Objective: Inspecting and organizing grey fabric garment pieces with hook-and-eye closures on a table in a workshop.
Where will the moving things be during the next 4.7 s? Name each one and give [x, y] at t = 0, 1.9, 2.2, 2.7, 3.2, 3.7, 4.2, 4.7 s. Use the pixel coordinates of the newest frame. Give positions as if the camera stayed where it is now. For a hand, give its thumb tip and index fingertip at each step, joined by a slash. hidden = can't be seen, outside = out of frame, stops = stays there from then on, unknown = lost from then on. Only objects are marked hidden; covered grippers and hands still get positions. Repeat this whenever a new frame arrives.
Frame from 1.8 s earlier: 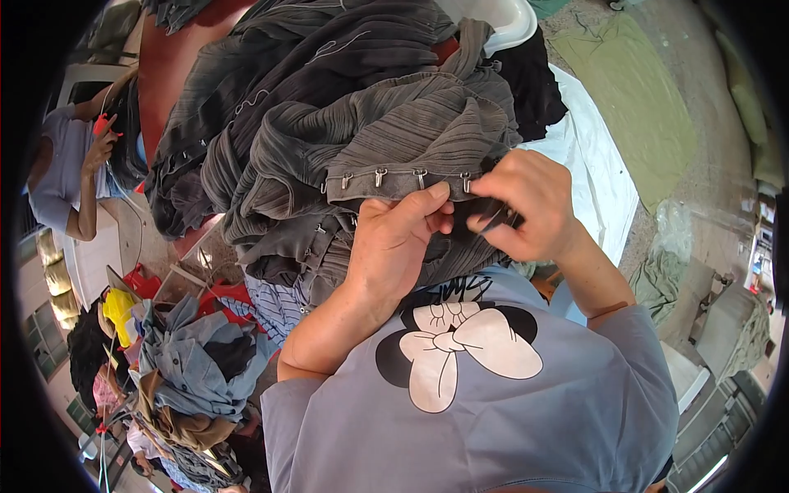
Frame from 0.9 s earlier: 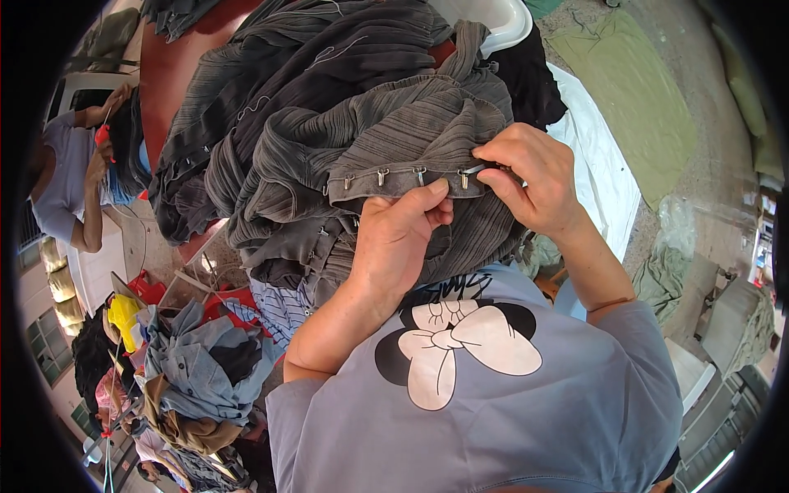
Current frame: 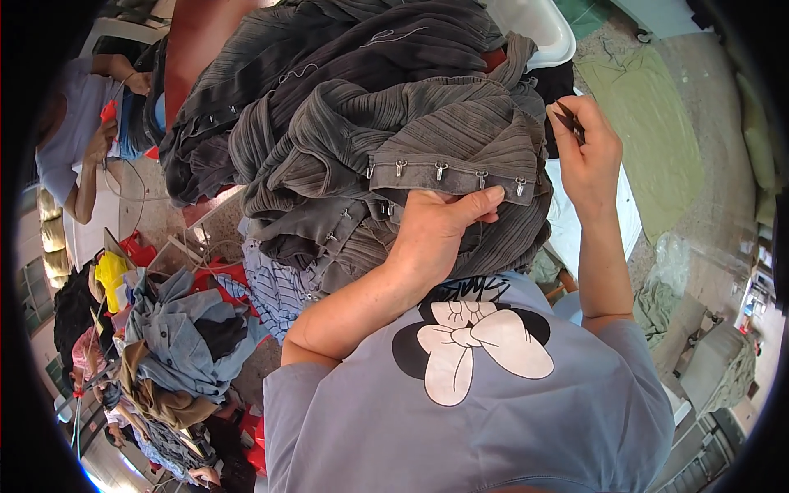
grey ribbed garment with metal hooks: [432, 148] [433, 152] [446, 163] [445, 190] [489, 191] [495, 191] [493, 180] [494, 180]
small black thread snips: [571, 122] [564, 177] [692, 150] [551, 130] [580, 118] [596, 124] [582, 117] [570, 137]
left hand: [494, 191]/[497, 181] [503, 209]/[509, 191] [423, 178]/[436, 147] [335, 207]/[328, 178] [516, 143]/[530, 118] [513, 148]/[520, 144] [536, 127]/[546, 133] [528, 121]/[537, 121]
right hand: [552, 118]/[555, 111] [538, 183]/[537, 162] [659, 138]/[651, 128] [537, 149]/[534, 141] [558, 138]/[549, 120] [565, 130]/[557, 119] [565, 113]/[566, 91] [551, 135]/[558, 121]

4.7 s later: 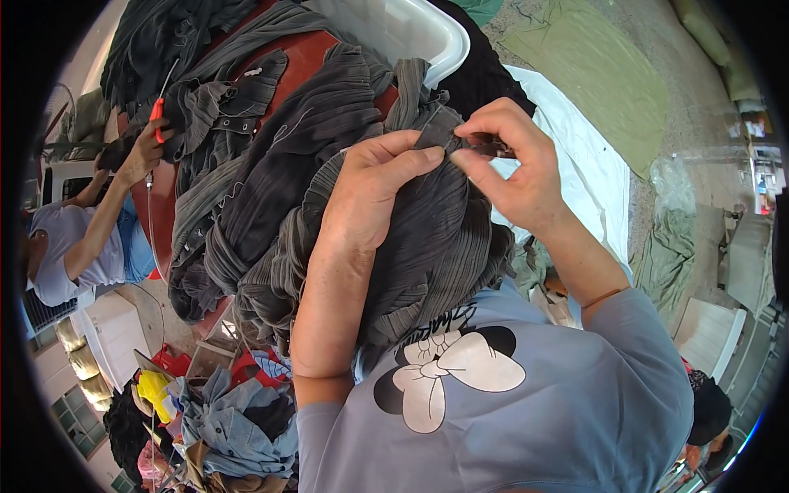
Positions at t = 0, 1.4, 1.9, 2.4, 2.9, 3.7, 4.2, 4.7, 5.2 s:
grey ribbed garment with metal hooks: [425, 222] [403, 232] [393, 248] [395, 251] [391, 246] [380, 241] [383, 243] stops
small black thread snips: [483, 144] [485, 118] [430, 172] [414, 188] [439, 167] [446, 138] [426, 176] [428, 165] [427, 153]
left hand: [434, 152]/[445, 144] [388, 191]/[393, 152] [375, 198]/[374, 151] [385, 195]/[377, 144] [380, 188]/[376, 147] [366, 211]/[363, 154] [354, 213]/[358, 154] [356, 213]/[360, 146] [357, 212]/[362, 145]
right hand: [465, 151]/[463, 135] [454, 130]/[451, 115] [419, 189]/[421, 166] [412, 198]/[419, 179] [408, 185]/[399, 172] [429, 147]/[409, 121] [398, 183]/[386, 173] [401, 177]/[388, 163] [401, 164]/[397, 153]

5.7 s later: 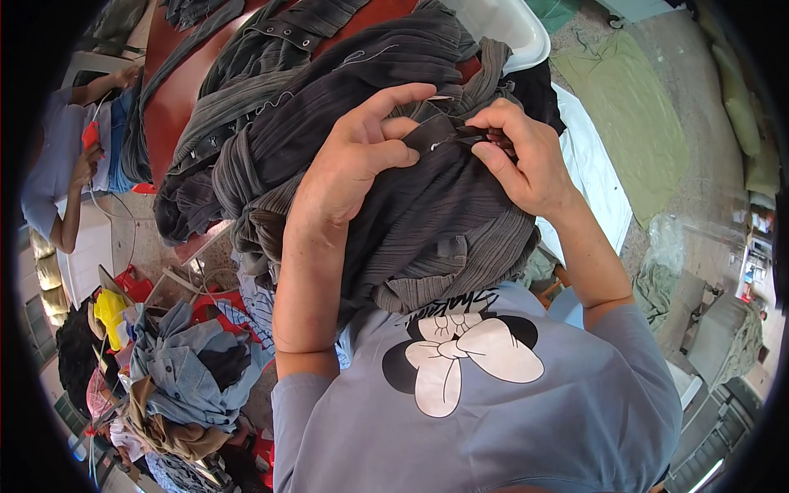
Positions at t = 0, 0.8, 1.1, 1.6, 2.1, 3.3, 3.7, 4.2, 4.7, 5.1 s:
grey ribbed garment with metal hooks: [429, 203] [424, 206] [419, 203] [409, 210] [410, 212] [426, 178] [417, 181] [409, 175] [412, 165] [402, 175]
small black thread snips: [481, 139] [486, 140] [499, 117] [467, 141] [443, 153] [489, 89] [484, 121] [531, 89] [568, 68] [560, 75]
left hand: [414, 159]/[433, 92] [403, 147]/[430, 97] [392, 170]/[410, 117] [399, 161]/[408, 107] [408, 156]/[408, 106] [430, 114]/[428, 68] [432, 119]/[430, 77] [382, 179]/[398, 138] [359, 180]/[376, 145] [315, 193]/[341, 152]
right hand: [479, 145]/[476, 121] [452, 154]/[457, 138] [465, 121]/[471, 115] [451, 151]/[458, 125] [440, 164]/[451, 144] [465, 93]/[470, 82] [457, 135]/[458, 119] [497, 91]/[502, 85] [539, 66]/[542, 62] [533, 70]/[534, 67]

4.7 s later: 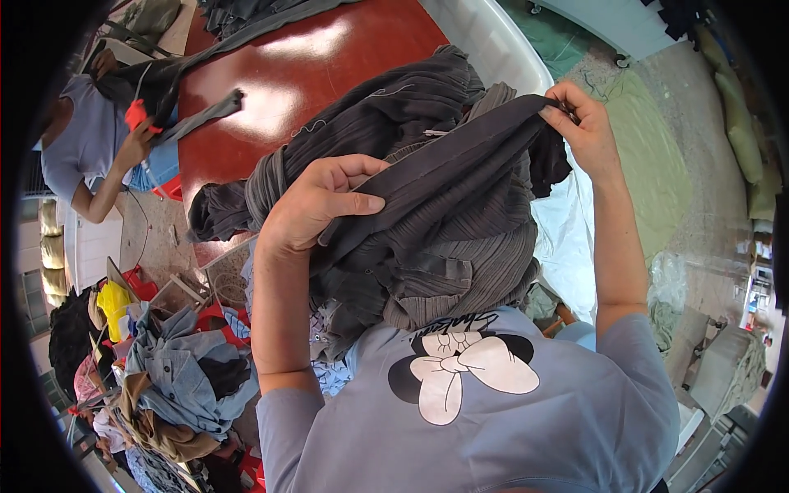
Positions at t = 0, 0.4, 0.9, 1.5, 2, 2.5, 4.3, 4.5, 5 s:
grey ribbed garment with metal hooks: [425, 197] [418, 205] [395, 224] [399, 232] [397, 235] [402, 264] outside stops
dark grey ribbed garment with hooks and eyelets: [351, 123] [351, 123] [351, 123] [351, 123] [351, 123] [351, 123] [351, 123] [343, 163] [270, 88]
small black thread snips: [567, 111] [561, 117] [443, 177] [415, 190] [418, 185] [470, 241] [377, 52] [403, 83] outside
left hand: [380, 205]/[395, 177] [338, 215]/[364, 181] [329, 221]/[354, 172] [330, 224]/[351, 174] [323, 216]/[355, 169] [408, 316]/[434, 290] [191, 70]/[195, 84] [305, 182]/[279, 183] [104, 215]/[102, 196]
right hand: [541, 110]/[544, 106] [536, 114]/[537, 111] [428, 191]/[426, 167] [411, 203]/[406, 182] [415, 192]/[410, 178] [468, 300]/[434, 230] [384, 63]/[383, 55] [406, 101]/[395, 84] outside

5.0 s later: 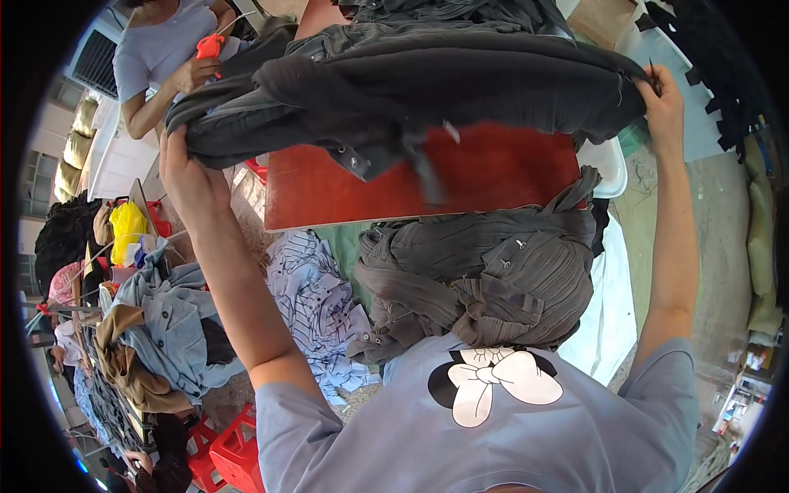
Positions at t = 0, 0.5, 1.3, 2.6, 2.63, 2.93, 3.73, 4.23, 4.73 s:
dark grey ribbed garment with hooks and eyelets: [425, 92] [479, 176] [484, 167] [484, 189] [480, 187] [477, 166] [440, 219] [440, 216] [443, 226]
small black thread snips: [652, 76] [608, 161] [468, 239] [525, 104] [527, 104] [548, 119] [596, 160] [539, 121] [674, 144]
left hand: [188, 123]/[193, 103] [360, 259]/[360, 249] [437, 169]/[422, 184] [492, 122]/[486, 115] [498, 117]/[493, 112] [375, 47]/[359, 40] [322, 238]/[317, 220] [308, 233]/[309, 228] [354, 230]/[350, 217]
right hand: [632, 79]/[636, 76] [600, 166]/[599, 156] [456, 251]/[465, 236] [515, 114]/[506, 100] [517, 118]/[508, 103] [583, 153]/[573, 141] [586, 163]/[587, 164] [537, 131]/[527, 116] [674, 144]/[664, 139]

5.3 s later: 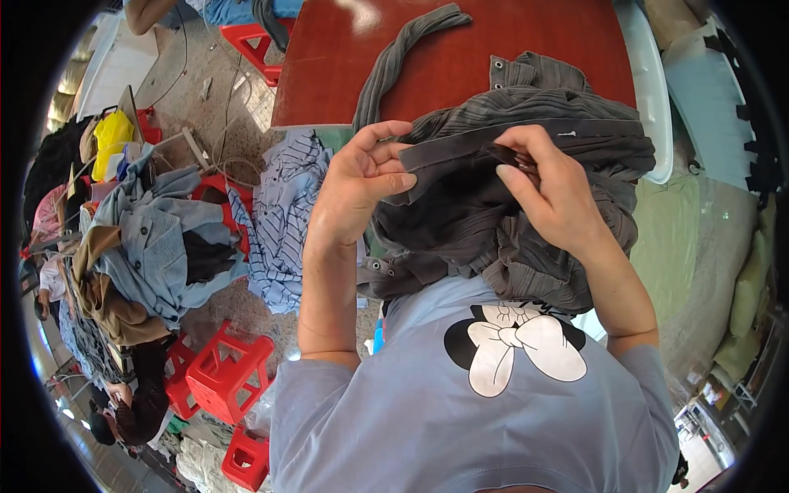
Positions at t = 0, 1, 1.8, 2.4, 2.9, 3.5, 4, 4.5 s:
dark grey ribbed garment with hooks and eyelets: [469, 166] [505, 164] [512, 169] stops
small black thread snips: [510, 157] [509, 175] [558, 171] [524, 177] [534, 180] [525, 184] stops
left hand: [412, 180]/[408, 128] [476, 161]/[466, 152] [491, 164]/[496, 162] [487, 170]/[503, 167] [488, 173]/[502, 170] [486, 171]/[497, 170] unknown
right hand: [503, 171]/[506, 145] [513, 191]/[523, 171] [544, 173]/[546, 159] [527, 191]/[541, 171] [535, 188]/[547, 171] [529, 196]/[541, 178] [529, 195]/[540, 177] [524, 198]/[535, 183]

